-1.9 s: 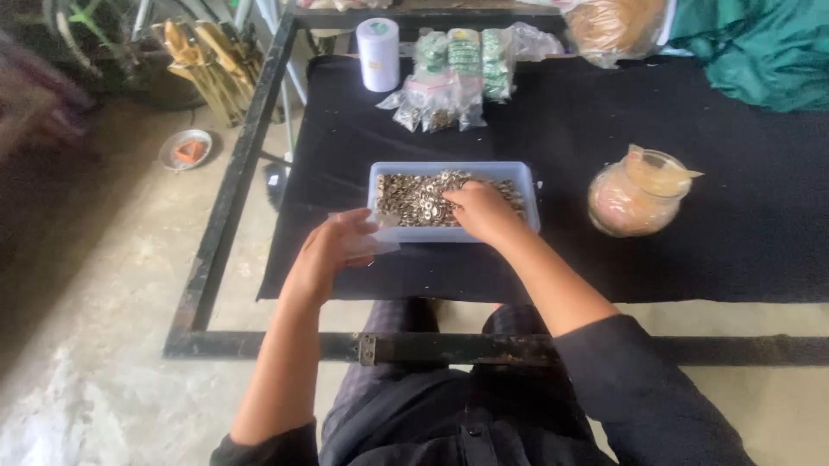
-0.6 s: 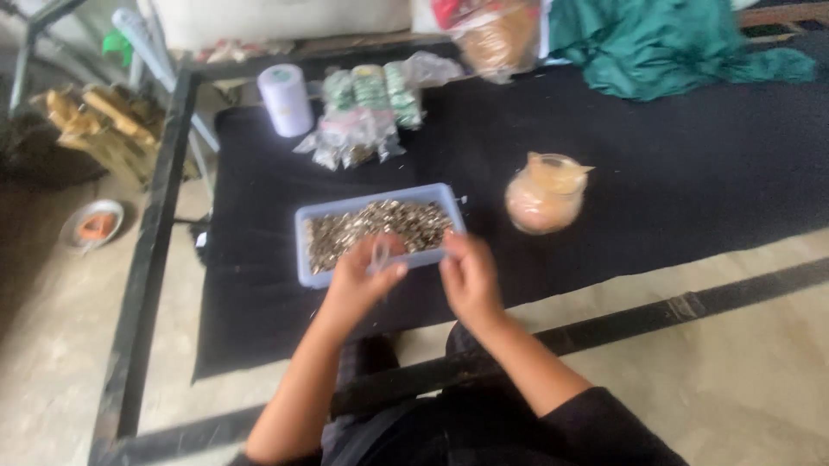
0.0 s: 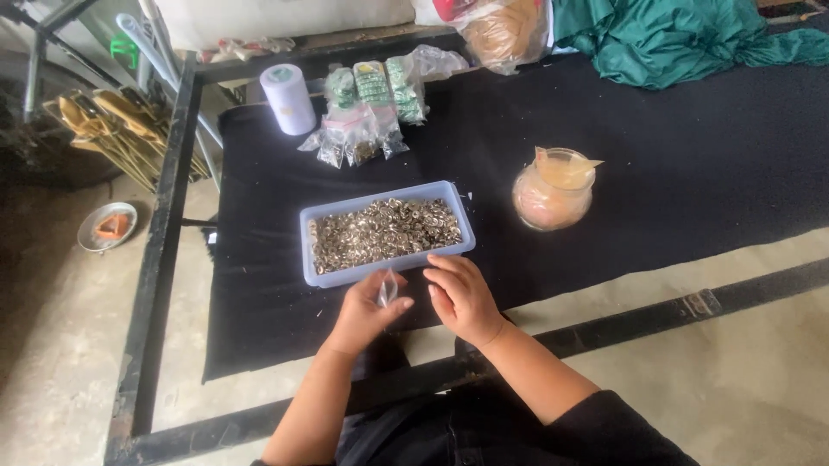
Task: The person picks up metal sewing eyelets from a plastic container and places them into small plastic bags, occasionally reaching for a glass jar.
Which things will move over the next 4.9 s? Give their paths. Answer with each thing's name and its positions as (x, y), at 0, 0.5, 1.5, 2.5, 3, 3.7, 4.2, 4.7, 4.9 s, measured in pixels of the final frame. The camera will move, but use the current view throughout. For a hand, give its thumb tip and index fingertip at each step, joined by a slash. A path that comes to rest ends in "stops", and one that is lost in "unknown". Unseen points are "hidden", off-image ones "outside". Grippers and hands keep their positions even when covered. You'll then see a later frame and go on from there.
small clear zip bag: (387, 291) (395, 276) (399, 311) (324, 272) (352, 217) (379, 209) (380, 208) (373, 205) (364, 203)
left hand: (413, 306)/(403, 285) (423, 296)/(403, 264) (427, 341)/(417, 316) (350, 282)/(347, 268) (377, 230)/(358, 210) (390, 224)/(374, 208) (393, 225)/(374, 205) (387, 217)/(370, 198) (378, 211)/(356, 198)
right hand: (431, 285)/(424, 273) (432, 268)/(420, 251) (414, 338)/(407, 324) (400, 232)/(404, 234) (401, 227)/(387, 218) (383, 194)/(378, 186) (393, 199)/(379, 185) (380, 187)/(364, 175) (398, 217)/(389, 203)

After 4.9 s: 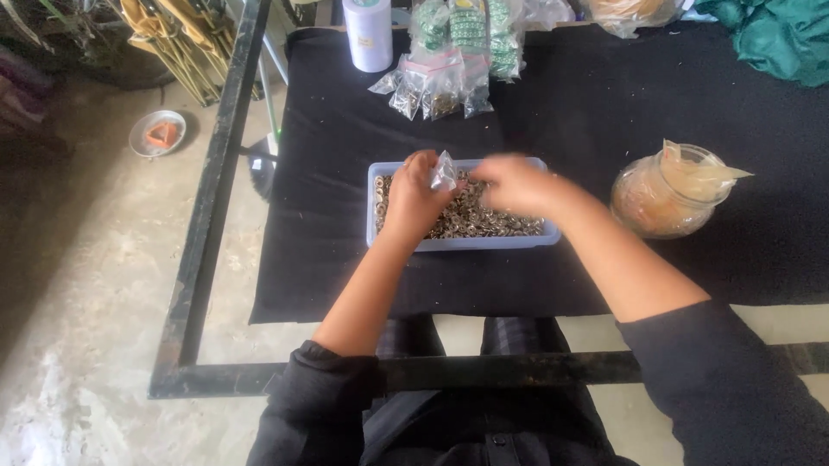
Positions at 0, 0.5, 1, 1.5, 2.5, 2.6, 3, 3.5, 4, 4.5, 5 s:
small clear zip bag: (444, 173) (457, 180) (464, 179) (457, 175) (466, 177) (466, 173) (464, 173) (464, 180) (461, 176) (458, 178) (456, 185)
left hand: (458, 186)/(436, 166) (459, 195)/(452, 174) (466, 196)/(455, 174) (466, 190)/(449, 167) (470, 193)/(457, 169) (476, 192)/(459, 168) (473, 190)/(454, 166) (493, 207)/(485, 177) (479, 213)/(475, 194) (475, 203)/(472, 191) (450, 170)/(456, 182)
right hand: (483, 198)/(474, 179) (489, 180)/(483, 165) (478, 174)/(469, 152) (480, 163)/(461, 145) (485, 156)/(480, 144) (481, 156)/(476, 143) (483, 163)/(468, 138) (483, 168)/(457, 160) (477, 147)/(473, 145) (471, 171)/(472, 138) (477, 170)/(474, 171)

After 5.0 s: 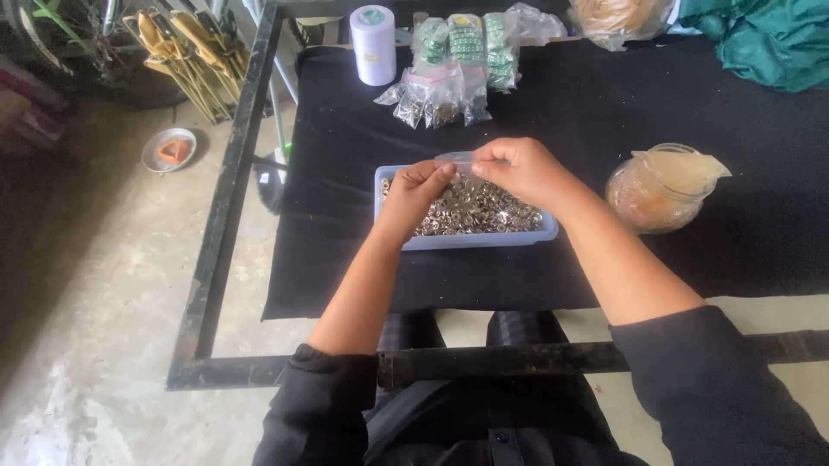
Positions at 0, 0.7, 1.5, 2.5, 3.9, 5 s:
small clear zip bag: (457, 180) (447, 184) (334, 175) stops
small clear zip bag: (684, 170) (684, 170) (661, 175) (626, 206) (445, 253) (472, 186)
left hand: (451, 167)/(456, 179) (443, 164)/(450, 170) (322, 162)/(318, 174) (604, 189)/(603, 153) (467, 282)/(478, 258) (491, 210)/(476, 141)
right hand: (476, 167)/(473, 169) (465, 162)/(461, 165) (668, 185)/(665, 178) (619, 187)/(607, 185) (493, 263)/(473, 264) (509, 174)/(503, 164)

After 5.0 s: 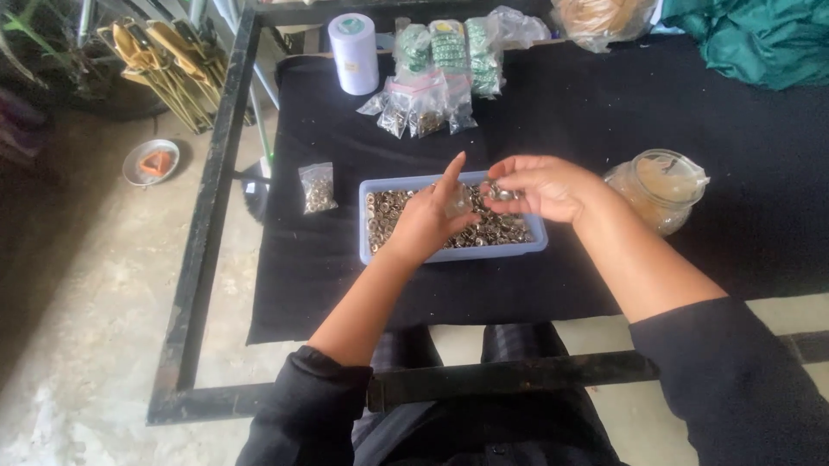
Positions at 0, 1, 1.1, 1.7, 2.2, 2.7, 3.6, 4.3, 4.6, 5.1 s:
left hand: (480, 222)/(462, 153) (480, 208)/(447, 142) (478, 204)/(439, 137) (465, 206)/(426, 139) (484, 211)/(455, 142) (473, 208)/(434, 142) (477, 206)/(437, 142) (480, 207)/(441, 142) (475, 207)/(433, 143) (460, 195)/(431, 136)
right hand: (496, 186)/(490, 175) (472, 188)/(451, 156) (470, 187)/(450, 151) (489, 219)/(480, 206) (481, 191)/(467, 172) (463, 185)/(445, 160) (481, 179)/(476, 169) (472, 180)/(453, 168) (469, 184)/(447, 175) (457, 182)/(462, 178)

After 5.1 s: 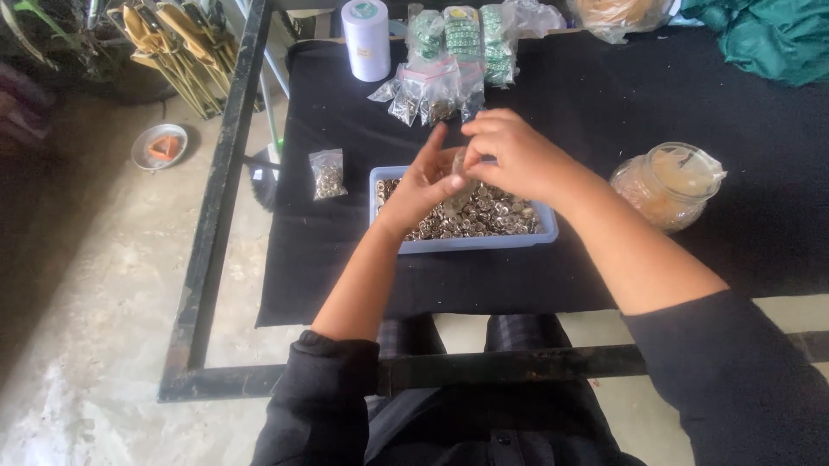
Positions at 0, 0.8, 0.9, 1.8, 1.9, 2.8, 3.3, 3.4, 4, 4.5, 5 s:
small clear zip bag: (459, 183) (461, 193) (461, 193) (377, 195) (323, 181) stops
small clear zip bag: hidden hidden hidden hidden hidden (684, 115) (515, 208) (497, 225) (458, 305) (435, 212) (415, 201)
left hand: (471, 184)/(442, 125) (479, 226)/(477, 208) (476, 233)/(472, 213) (382, 177)/(388, 183) (315, 170)/(319, 179) (527, 164)/(534, 113) (524, 204)/(516, 198) (513, 213)/(509, 209) (477, 285)/(490, 284) (449, 222)/(449, 216) (431, 210)/(441, 204)
right hand: (467, 172)/(472, 167) (465, 178)/(473, 181) (472, 177)/(470, 179) (471, 179)/(463, 171) (524, 161)/(519, 155) (732, 109)/(734, 103) (544, 202)/(544, 172) (519, 209)/(517, 196) (477, 287)/(473, 284) (462, 196)/(450, 204) (439, 189)/(423, 188)

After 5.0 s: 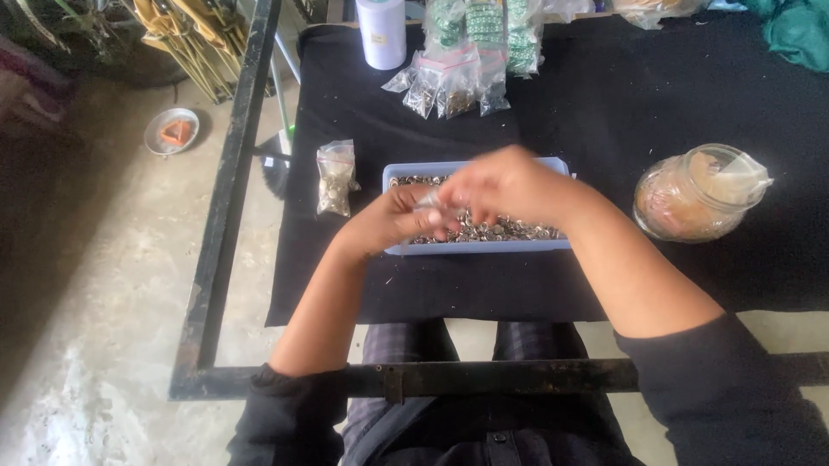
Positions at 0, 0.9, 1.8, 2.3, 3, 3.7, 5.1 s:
small clear zip bag: (433, 207) (458, 188) (489, 182) (457, 166) (496, 179) stops
left hand: (450, 219)/(461, 210) (478, 213)/(471, 168) (500, 207)/(486, 169) (483, 185)/(467, 151) (506, 201)/(496, 165) stops
right hand: (459, 196)/(442, 194) (509, 195)/(503, 182) (510, 183)/(492, 153) (499, 231)/(486, 196) (510, 173)/(502, 158) (511, 168)/(488, 155) (511, 170)/(499, 154)

